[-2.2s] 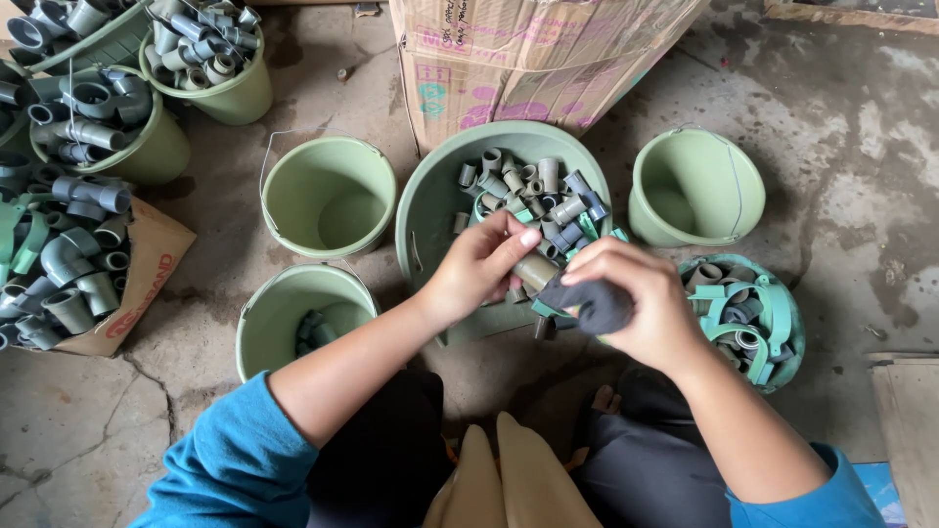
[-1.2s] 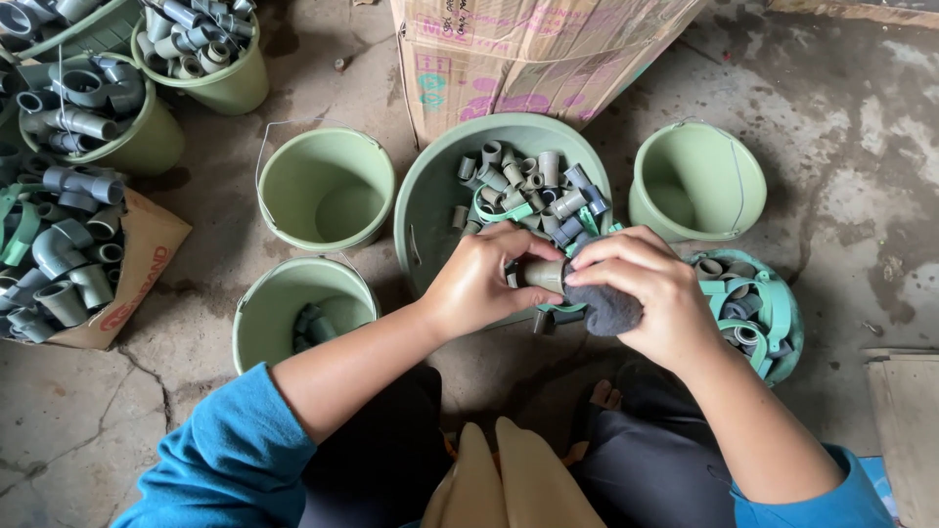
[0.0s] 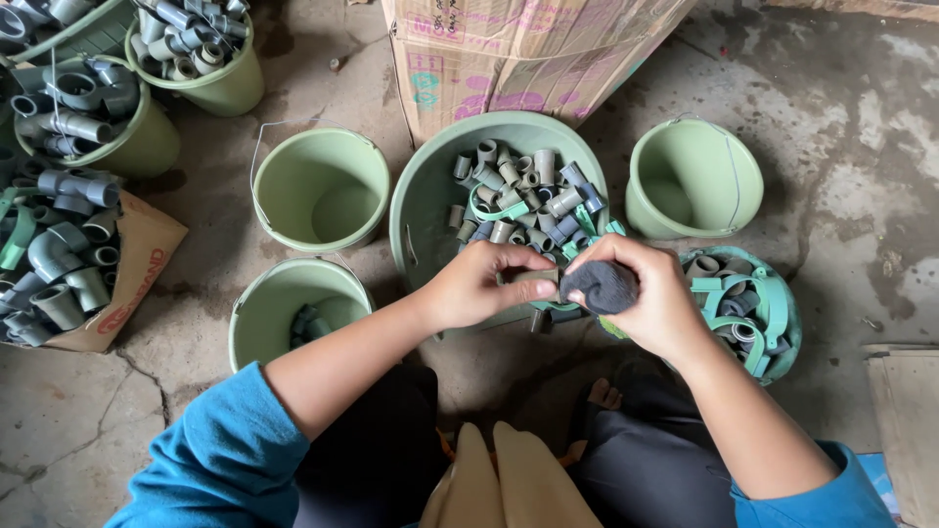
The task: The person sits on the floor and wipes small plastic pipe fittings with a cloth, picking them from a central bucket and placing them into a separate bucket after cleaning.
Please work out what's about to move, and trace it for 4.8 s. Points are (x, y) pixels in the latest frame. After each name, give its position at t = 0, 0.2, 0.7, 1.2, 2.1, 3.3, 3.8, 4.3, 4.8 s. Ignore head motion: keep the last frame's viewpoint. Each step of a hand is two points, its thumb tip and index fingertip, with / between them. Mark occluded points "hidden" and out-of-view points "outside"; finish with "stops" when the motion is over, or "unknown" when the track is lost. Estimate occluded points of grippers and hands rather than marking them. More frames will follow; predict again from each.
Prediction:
grey and lime-green cloth: (599, 289) (639, 276) (577, 276) (601, 319) (480, 282) (403, 307) (613, 364) (643, 353) (657, 338)
beige pipe fitting: (540, 280) (531, 270) (537, 261) (585, 274) (285, 274) hidden hidden (293, 343) (293, 343)
left hand: (559, 291)/(561, 277) (534, 243)/(549, 275) (548, 262)/(547, 268) (578, 295)/(571, 277) (259, 292)/(248, 250) (332, 327)/(308, 323) (480, 243)/(469, 226) (485, 188)/(488, 180) (483, 184)/(489, 174)
right hand: (561, 300)/(578, 282) (607, 284)/(625, 257) (560, 286)/(572, 258) (602, 230)/(588, 239) (480, 206)/(450, 225) (387, 253)/(382, 269) (629, 318)/(605, 323) (668, 349)/(654, 332) (686, 303)/(655, 314)

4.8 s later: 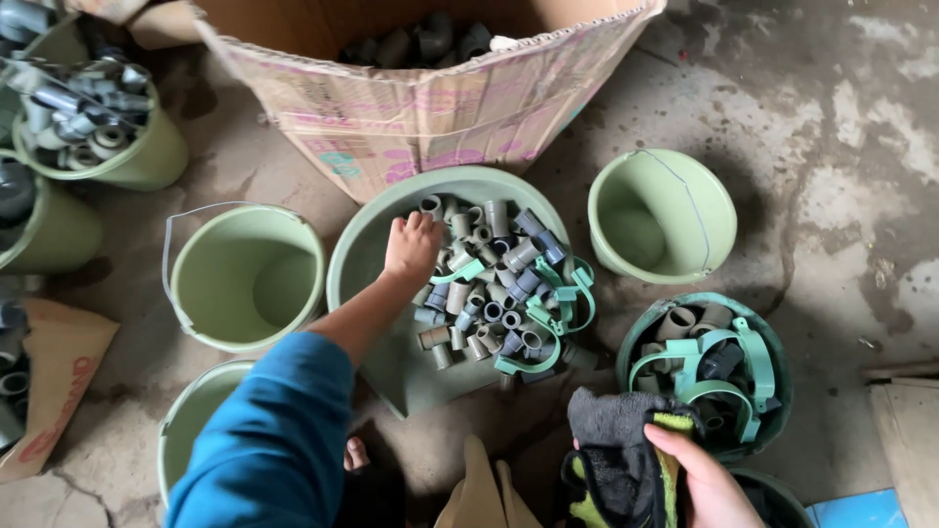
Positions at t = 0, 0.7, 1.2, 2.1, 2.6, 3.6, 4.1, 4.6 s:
grey and lime-green cloth: (624, 458) (474, 513) (498, 493) (496, 453) outside (546, 469) (519, 493) outside
grey-green flanged pipe fitting: hidden (436, 488) (449, 514) (468, 436) outside (452, 425) (454, 443) (452, 433)
left hand: (432, 243)/(437, 231) (447, 519)/(456, 458) outside/(439, 479) (454, 423)/(459, 433) outside/(439, 482) (397, 416)/(438, 394) (406, 434)/(431, 405) (428, 401)/(436, 458)
right hand: (652, 417)/(621, 418) (451, 454)/(455, 418) (484, 409)/(493, 408) (462, 464)/(480, 408) outside/(474, 475) (524, 387)/(532, 376) (492, 471)/(515, 425) outside/(447, 526)

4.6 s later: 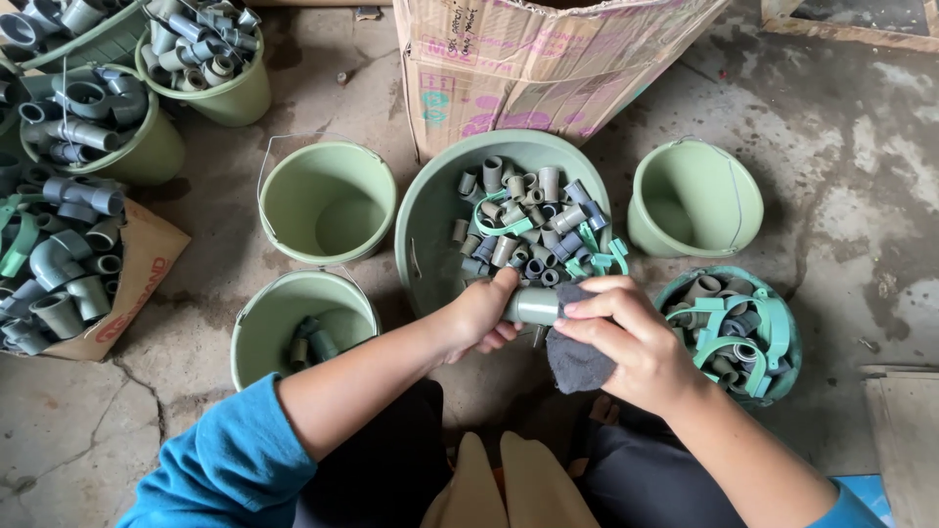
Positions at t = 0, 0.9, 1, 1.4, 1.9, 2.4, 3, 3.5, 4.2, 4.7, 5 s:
grey and lime-green cloth: (578, 349) (577, 334) (593, 324) (599, 379) (638, 274) (595, 343) (643, 339) (615, 343) (617, 346) (599, 362) (606, 356)
grey-green flanged pipe fitting: (534, 305) (549, 304) (552, 295) (559, 303) (549, 279) (567, 330) (563, 340) (537, 316) (547, 324) (536, 335) (549, 325)
left hand: (517, 278)/(518, 324) (528, 266)/(538, 320) (531, 250)/(527, 299) (576, 357)/(569, 289) (561, 314)/(545, 261) (577, 342)/(559, 316) (567, 318)/(573, 318) (544, 352)/(550, 294) (557, 348)/(548, 333) (544, 315)/(534, 343) (555, 350)/(535, 310)
right hand: (545, 341)/(557, 327) (570, 308)/(571, 299) (580, 290)/(599, 289) (574, 293)/(569, 304) (655, 288)/(647, 227) (576, 278)/(583, 279) (619, 346)/(627, 308) (574, 342)/(578, 313) (575, 340)/(598, 322) (563, 364)/(573, 347) (575, 343)/(586, 312)

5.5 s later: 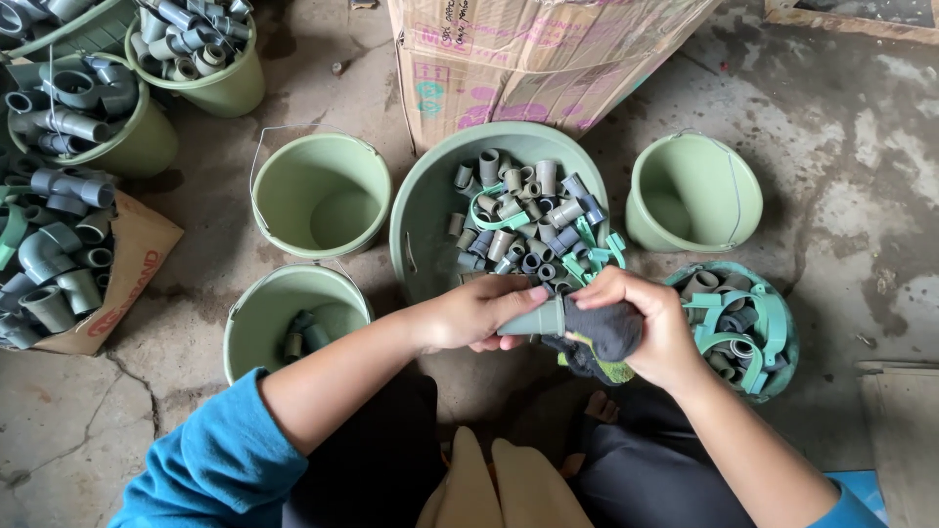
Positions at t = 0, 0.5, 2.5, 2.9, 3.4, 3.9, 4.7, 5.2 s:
grey and lime-green cloth: (602, 336) (601, 344) hidden (414, 308) (377, 315) (530, 318) (647, 295) (671, 293)
grey-green flanged pipe fitting: (534, 317) (540, 325) (317, 330) (320, 322) (324, 313) stops
left hand: (546, 287)/(544, 318) (543, 309)/(532, 327) (334, 332)/(323, 339) (346, 326)/(316, 330) (336, 353)/(336, 346) (465, 285)/(465, 266) (497, 207)/(496, 201) (511, 189)/(498, 176)

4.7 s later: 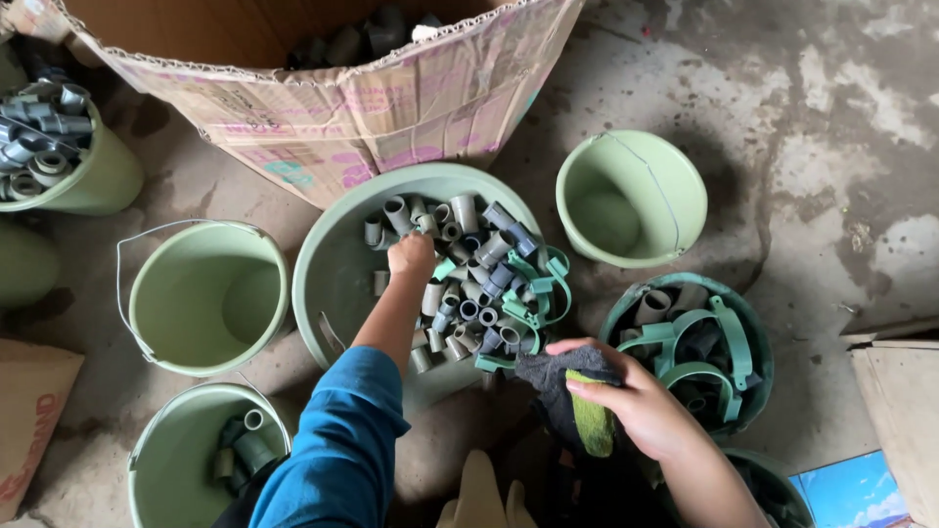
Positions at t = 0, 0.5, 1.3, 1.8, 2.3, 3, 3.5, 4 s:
grey and lime-green cloth: (575, 396) (602, 390) (407, 527) (466, 497) (457, 481) (467, 499) (433, 467) (479, 514)
short grey-green pipe fitting: (425, 226) (399, 237) outside (396, 511) (379, 522) (358, 376) (410, 455) (412, 527)
left hand: (428, 258)/(426, 250) (422, 257)/(406, 243) outside/(375, 501) outside/(374, 487) outside/(387, 497) (333, 394)/(360, 383) (398, 441)/(422, 427) outside/(417, 505)
right hand: (568, 386)/(547, 359) (605, 379)/(601, 351) (394, 504)/(393, 458) (528, 423)/(446, 409) (453, 483)/(456, 388) (458, 459)/(460, 406) (438, 472)/(439, 404) (465, 432)/(466, 415)

